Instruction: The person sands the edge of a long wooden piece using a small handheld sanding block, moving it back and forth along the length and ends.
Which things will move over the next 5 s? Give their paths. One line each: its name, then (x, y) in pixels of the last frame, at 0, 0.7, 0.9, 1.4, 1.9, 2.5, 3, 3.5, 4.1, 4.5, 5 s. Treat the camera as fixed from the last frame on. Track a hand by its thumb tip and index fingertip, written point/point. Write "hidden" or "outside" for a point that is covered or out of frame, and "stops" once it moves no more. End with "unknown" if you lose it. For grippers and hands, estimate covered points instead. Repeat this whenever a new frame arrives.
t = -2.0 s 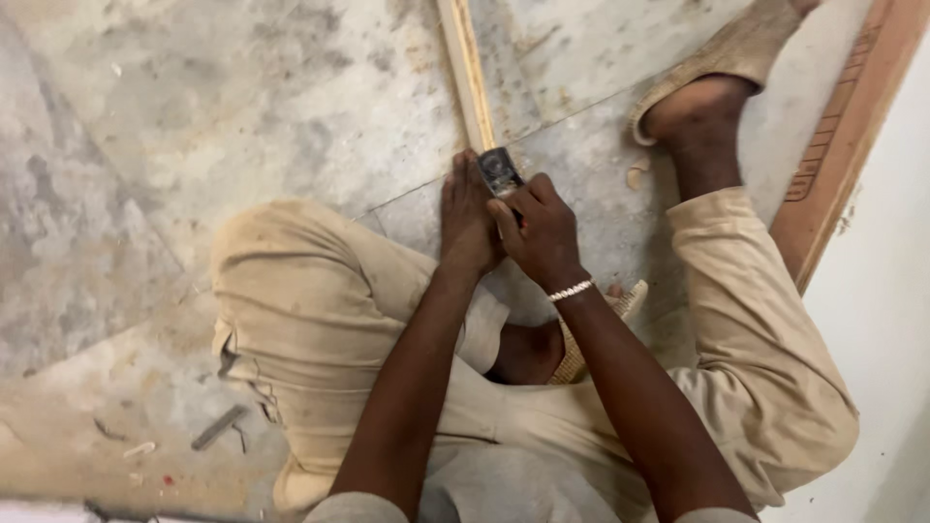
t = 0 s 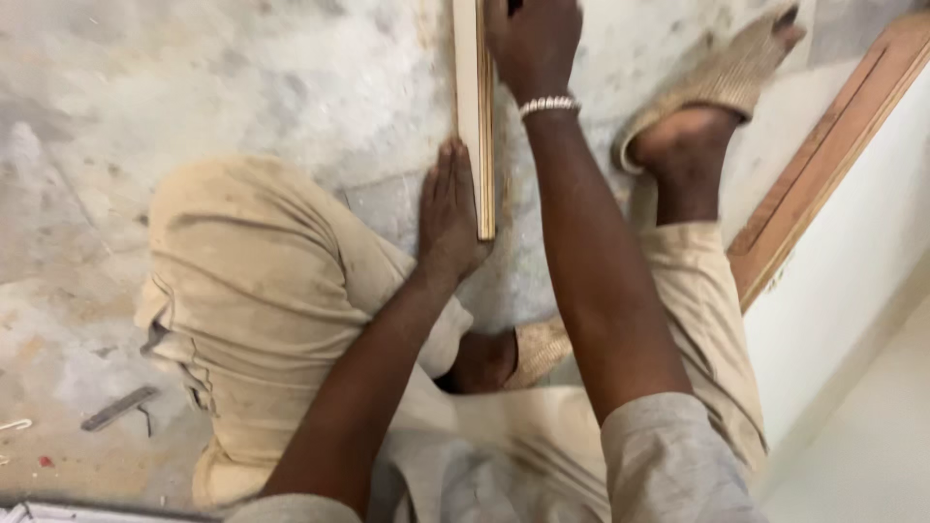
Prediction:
long plywood strip: (472, 102) (458, 125) (440, 119) (435, 7) (427, 58) (413, 31) outside (395, 10) outside outside outside
small metal hand plane (sanding block): (514, 4) (511, 65) (499, 239) (473, 66) outside outside (479, 134) outside (457, 98) (464, 129) (464, 128)
left hand: (496, 220)/(456, 147) (495, 204)/(452, 138) (497, 196)/(445, 138) (494, 196)/(449, 130) (471, 201)/(447, 129) (487, 203)/(447, 140) (488, 192)/(453, 140) (493, 224)/(453, 164) (477, 195)/(454, 129) (480, 181)/(457, 139) (470, 176)/(458, 137)
right hand: outside/(509, 16) (485, 55)/(511, 77) (490, 260)/(503, 257) (464, 88)/(477, 97) outside outside (466, 155)/(482, 162) outside (440, 124)/(457, 124) (446, 154)/(468, 156) (449, 161)/(467, 155)

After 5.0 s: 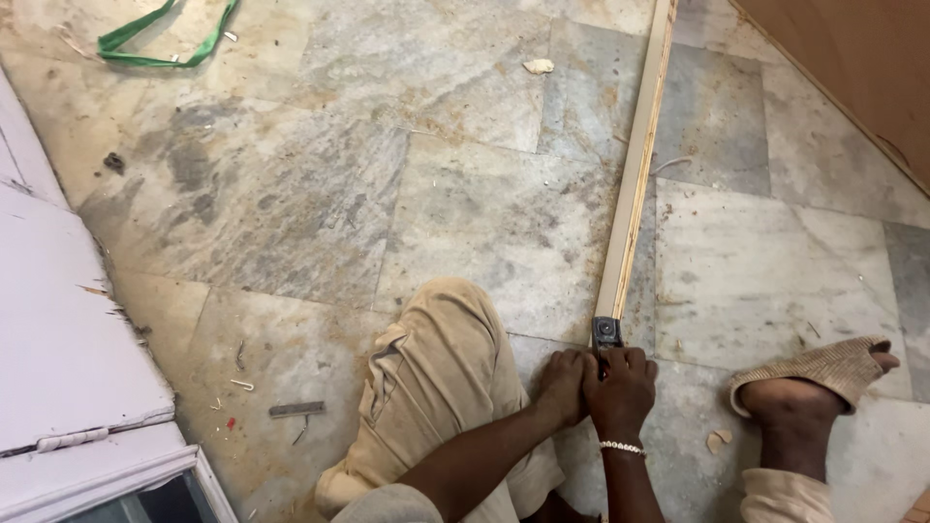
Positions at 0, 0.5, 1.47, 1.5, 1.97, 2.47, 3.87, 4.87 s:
long plywood strip: (639, 157) (646, 164) (646, 164) (646, 164) (646, 164) (646, 164) (646, 164) (624, 307)
small metal hand plane (sanding block): (607, 341) (619, 423) (609, 395) (608, 396) (619, 403) (636, 442) (680, 463) (617, 410)
left hand: (597, 390)/(596, 360) (627, 405)/(619, 407) (602, 374)/(614, 393) (602, 374)/(613, 393) (609, 391)/(617, 402) (634, 429)/(631, 410) (588, 369)/(582, 351) (610, 401)/(600, 349)
right hand: (590, 359)/(604, 361) (639, 423)/(628, 422) (611, 435)/(625, 431) (613, 433)/(626, 431) (610, 414)/(621, 411) (662, 444)/(645, 423) (704, 470)/(695, 458) (603, 427)/(614, 426)

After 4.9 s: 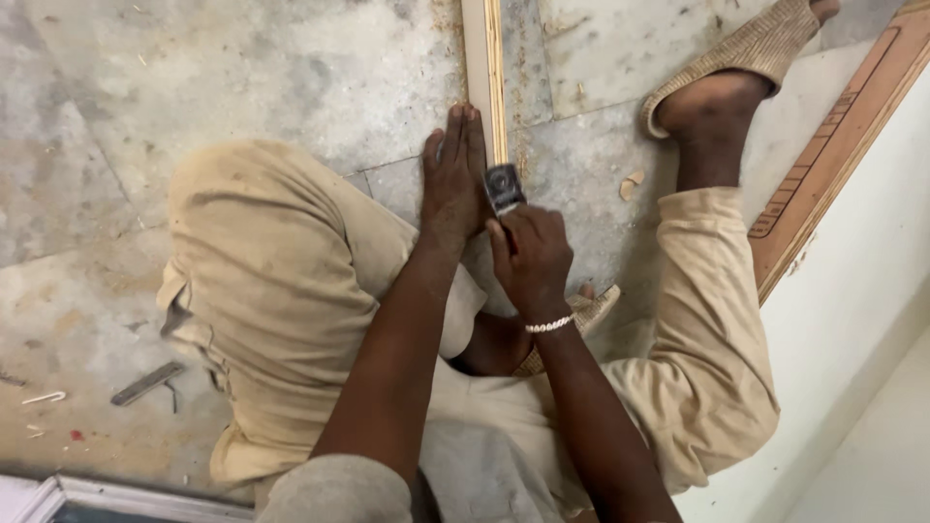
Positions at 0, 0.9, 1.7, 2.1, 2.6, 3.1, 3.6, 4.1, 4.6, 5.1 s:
long plywood strip: (484, 65) (453, 47) outside outside outside outside outside outside (736, 50) outside
small metal hand plane (sanding block): (507, 199) (490, 0) outside (500, 141) (472, 3) (555, 100) (621, 178) (581, 208) (631, 272) (631, 272)
left hand: (496, 169)/(469, 108) (498, 190)/(466, 116) (507, 207)/(470, 118) (509, 173)/(472, 108) (507, 190)/(468, 119) (513, 210)/(471, 129) (536, 175)/(481, 105) (503, 80)/(467, 15) (552, 291)/(547, 226) (685, 157)/(637, 9)
right hand: (496, 225)/(507, 220) (487, 52)/(505, 69) outside (495, 153)/(506, 162) (475, 53)/(489, 70) outside (607, 175)/(616, 169) (538, 201)/(564, 184) (517, 158)/(523, 106) (556, 165)/(695, 109)

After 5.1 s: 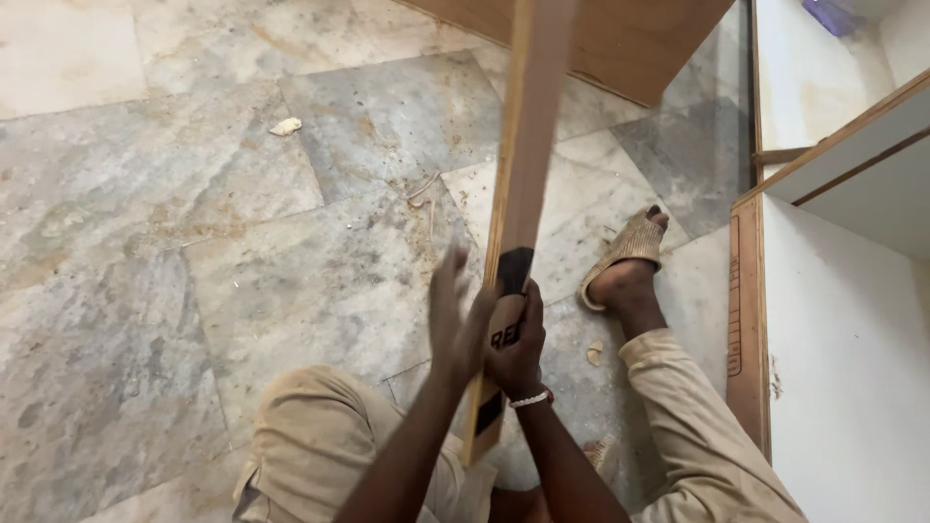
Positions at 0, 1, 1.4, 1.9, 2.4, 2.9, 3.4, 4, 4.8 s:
long plywood strip: (526, 167) (566, 267) (478, 243) (425, 292) (409, 242) (412, 203) (421, 260) (433, 290) (436, 293)
small metal hand plane (sanding block): (529, 378) (529, 378) (529, 378) (529, 378) (529, 378) (529, 378) (502, 345) (499, 351) (426, 314)
left hand: (497, 292)/(460, 246) (518, 269)/(493, 238) (534, 348)/(508, 317) (424, 305)/(452, 293) (420, 291)/(437, 303) (497, 393)/(453, 350) (469, 362)/(431, 321) (467, 352)/(429, 317) (457, 348)/(430, 318)
right hand: (466, 332)/(530, 279) (620, 298)/(629, 281) (503, 280)/(502, 252) (468, 365)/(475, 296) (466, 408)/(471, 354) (442, 311)/(443, 267) (495, 349)/(515, 314) (545, 364)/(520, 359) (454, 364)/(464, 365)

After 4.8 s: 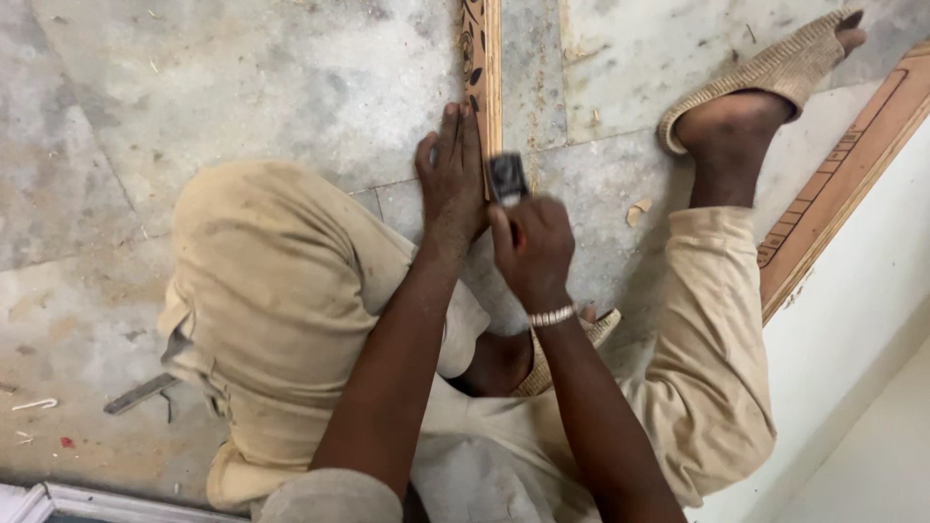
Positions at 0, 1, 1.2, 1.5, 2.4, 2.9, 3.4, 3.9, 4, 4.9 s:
long plywood strip: (484, 73) (476, 99) (478, 84) outside outside outside outside outside outside outside
small metal hand plane (sanding block): (510, 189) (517, 42) (500, 199) (508, 72) (538, 141) (564, 53) outside (539, 55) outside (519, 158)
left hand: (489, 169)/(466, 115) (490, 175)/(458, 114) (487, 168)/(460, 115) (498, 177)/(460, 116) (508, 187)/(483, 140) (509, 178)/(478, 124) (507, 173)/(471, 113) (495, 184)/(471, 131) (503, 190)/(468, 130) (506, 190)/(472, 139)
right hand: (494, 216)/(507, 222) (491, 45)/(507, 69) (484, 218)/(500, 224) (473, 110)/(490, 122) (491, 162)/(503, 165) (487, 91)/(503, 94) (484, 20)/(497, 27) (493, 91)/(506, 101) outside (496, 181)/(510, 196)

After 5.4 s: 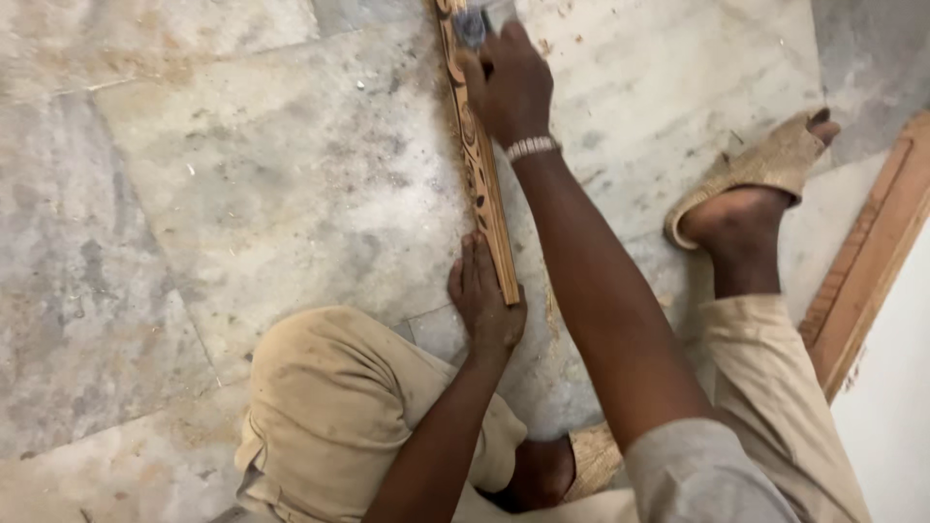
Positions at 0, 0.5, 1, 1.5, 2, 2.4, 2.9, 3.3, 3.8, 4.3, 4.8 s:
long plywood strip: (474, 145) (470, 154) (474, 169) (476, 166) (478, 164) (479, 164) (478, 154) (482, 165) (487, 193) (493, 203) (487, 193)
small metal hand plane (sanding block): (475, 36) (487, 151) (517, 295) (522, 276) (485, 118) (481, 133) (512, 291) (475, 61) (475, 95) (489, 114) (483, 107)
left hand: (509, 284)/(476, 236) (509, 277)/(474, 237) (508, 268)/(472, 232) (518, 278)/(475, 240) (514, 284)/(476, 237) (518, 289)/(480, 247) (517, 278)/(482, 243) (530, 289)/(485, 250) (552, 247)/(491, 202) (535, 262)/(489, 211) (521, 285)/(484, 229)
right hand: (469, 64)/(488, 83) (488, 189)/(501, 196) (505, 288)/(517, 290) (516, 290)/(527, 295) (481, 144)/(497, 159) (487, 166)/(501, 181) (497, 290)/(511, 297) (462, 73)/(479, 83) (465, 109)/(483, 111) (478, 136)/(495, 140) (479, 139)/(495, 147)

